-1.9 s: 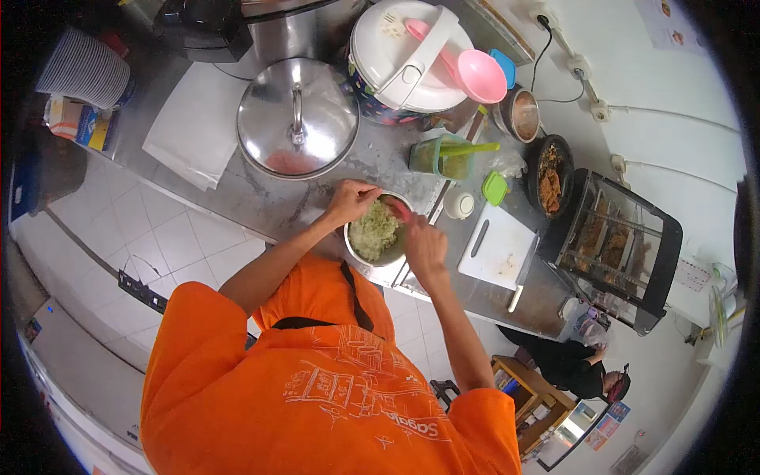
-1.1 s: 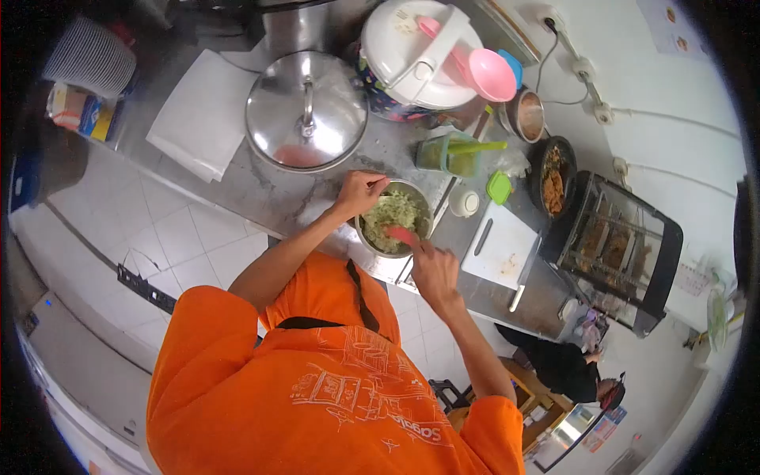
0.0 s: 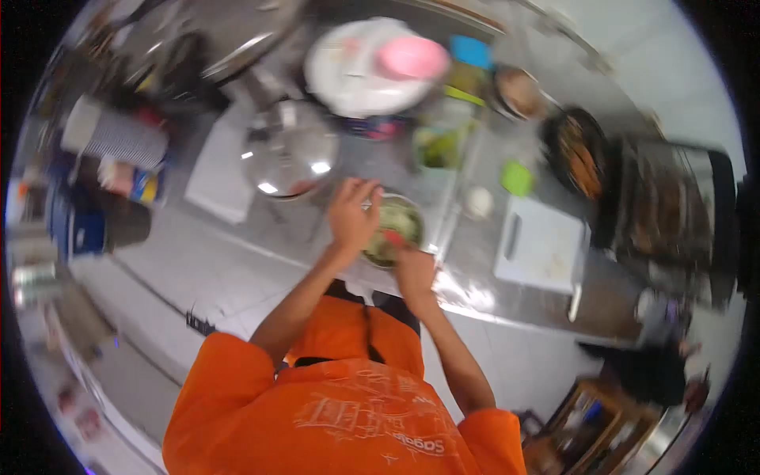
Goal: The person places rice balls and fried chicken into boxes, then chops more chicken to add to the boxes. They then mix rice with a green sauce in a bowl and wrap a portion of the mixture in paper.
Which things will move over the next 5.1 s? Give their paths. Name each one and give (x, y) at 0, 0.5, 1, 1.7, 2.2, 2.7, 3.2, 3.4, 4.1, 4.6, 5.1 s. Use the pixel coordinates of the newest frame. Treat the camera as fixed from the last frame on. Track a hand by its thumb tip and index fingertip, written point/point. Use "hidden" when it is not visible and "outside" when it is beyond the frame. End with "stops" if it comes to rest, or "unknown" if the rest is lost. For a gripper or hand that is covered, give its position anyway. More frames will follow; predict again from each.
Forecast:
pink rice paddle: (395, 240) (403, 241) (415, 246) (395, 244) (419, 245) (411, 243) (429, 247) (402, 245) (429, 256) (394, 251) (417, 239)
small white cup: (477, 202) (489, 208) (347, 215) (365, 215) (374, 212) (400, 224) (399, 226) (403, 232) (356, 219) (370, 219) (389, 224)
portion of green rice: hidden hidden hidden hidden (403, 244) (395, 223) (396, 229) (395, 232) (355, 221) (368, 221) (390, 225)
left hand: (382, 203)/(383, 191) (487, 224)/(496, 200) (322, 206)/(338, 195) (331, 206)/(354, 196) (348, 188)/(367, 186) (387, 200)/(409, 207) (383, 204)/(406, 207) (386, 207)/(407, 211) (332, 204)/(352, 197) (341, 211)/(358, 199) (358, 202)/(379, 200)
right hand: (404, 264)/(404, 270) (415, 269)/(414, 265) (423, 269)/(426, 266) (401, 252)/(398, 250) (429, 265)/(432, 249) (429, 275)/(425, 253) (431, 277)/(429, 273) (405, 270)/(405, 278) (443, 274)/(445, 275) (400, 258)/(403, 260) (417, 264)/(421, 246)

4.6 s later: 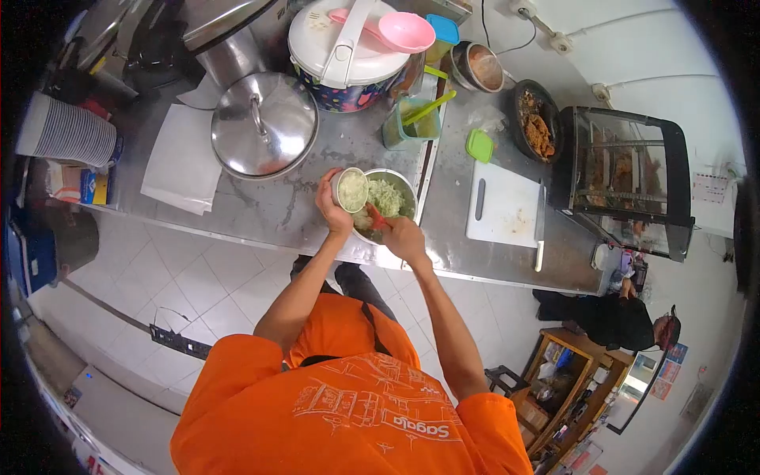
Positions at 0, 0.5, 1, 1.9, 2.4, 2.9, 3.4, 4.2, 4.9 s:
pink rice paddle: (378, 220) (409, 203) (400, 211) (404, 204) (393, 201) (386, 215) (392, 223) (419, 199) (384, 214)
small white cup: (350, 190) (373, 193) (384, 195) (387, 196) (361, 203) (349, 188) (344, 185) (376, 189) (374, 213)
portion of green rice: (351, 191) (377, 193) (380, 193) (378, 194) (357, 204) (350, 191) (344, 186) (371, 189) (370, 210)
left hand: (324, 184)/(339, 170) (344, 172)/(364, 170) (367, 173)/(392, 177) (371, 177)/(394, 179) (350, 184)/(376, 188) (323, 177)/(338, 166) (318, 175)/(333, 162) (365, 166)/(389, 172) (364, 185)/(388, 193)
right hand: (385, 226)/(387, 227) (413, 228)/(414, 210) (423, 243)/(420, 211) (427, 227)/(427, 232) (426, 212)/(421, 221) (396, 238)/(397, 221) (403, 233)/(402, 225) (430, 241)/(425, 232) (409, 237)/(407, 237)

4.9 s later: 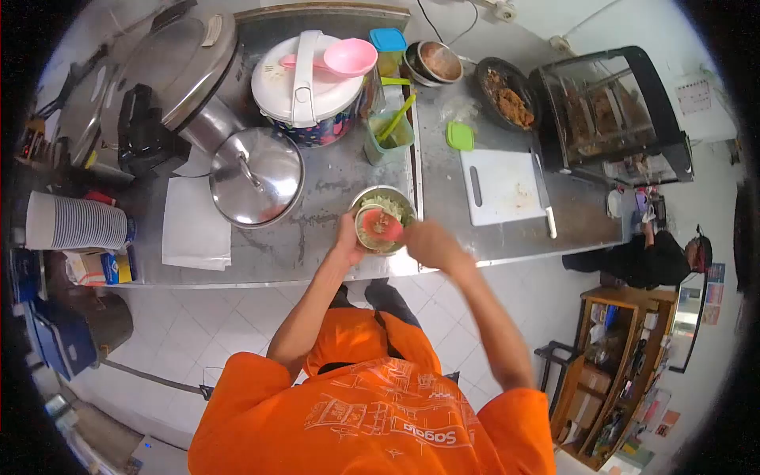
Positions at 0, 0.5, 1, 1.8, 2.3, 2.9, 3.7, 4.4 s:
small white cup: (375, 228) (363, 211) (359, 225) (307, 265) (213, 236) (269, 248) stops
portion of green rice: (373, 227) (366, 214) (361, 228) (302, 267) (193, 243) (182, 223) stops
left hand: (359, 206)/(383, 206) (338, 207)/(352, 198) (352, 215)/(375, 212) (257, 261)/(261, 250) (178, 273)/(171, 251) (175, 280)/(169, 259) (167, 270)/(167, 261) (160, 256)/(163, 252)
right hand: (410, 240)/(409, 241) (397, 245)/(392, 247) (428, 237)/(426, 237) (311, 242)/(283, 244) (175, 229)/(182, 223) (191, 234)/(202, 217) (197, 253)/(195, 248) (173, 258)/(176, 254)

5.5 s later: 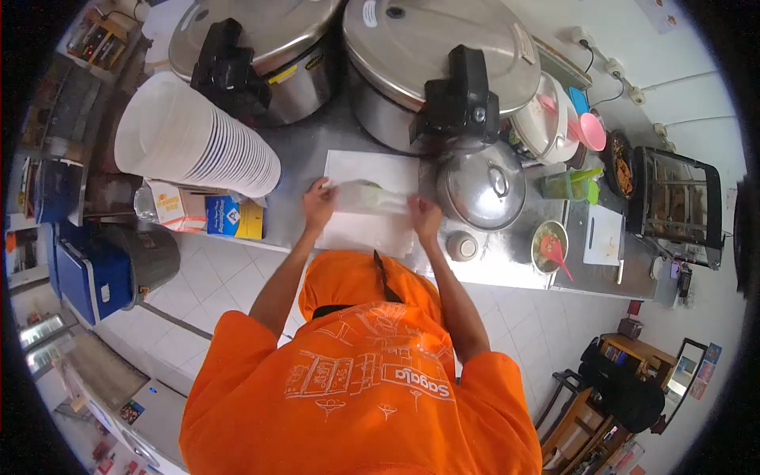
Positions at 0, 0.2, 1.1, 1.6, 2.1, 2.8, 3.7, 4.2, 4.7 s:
portion of green rice: (369, 192) (369, 192) (369, 192) (370, 193) (371, 195) (370, 197) (390, 203) (369, 213) (310, 197)
white wrapping paper sheet: (370, 190) (371, 193) (368, 187) (369, 193) (373, 194) (372, 199) (385, 205) (384, 214) (314, 199)
left hand: (337, 190)/(332, 182) (365, 221)/(369, 202) (373, 224)/(375, 199) (358, 213)/(365, 195) (353, 192)/(357, 187) (350, 198)/(352, 172) (376, 202)/(382, 183) (357, 204)/(364, 200) (296, 197)/(291, 190)
right hand: (414, 199)/(416, 199) (424, 213)/(425, 217) (379, 173)/(376, 171) (377, 212)/(375, 193) (388, 194)/(388, 184) (394, 198)/(387, 192) (397, 204)/(396, 200) (357, 218)/(386, 192) (300, 206)/(320, 184)

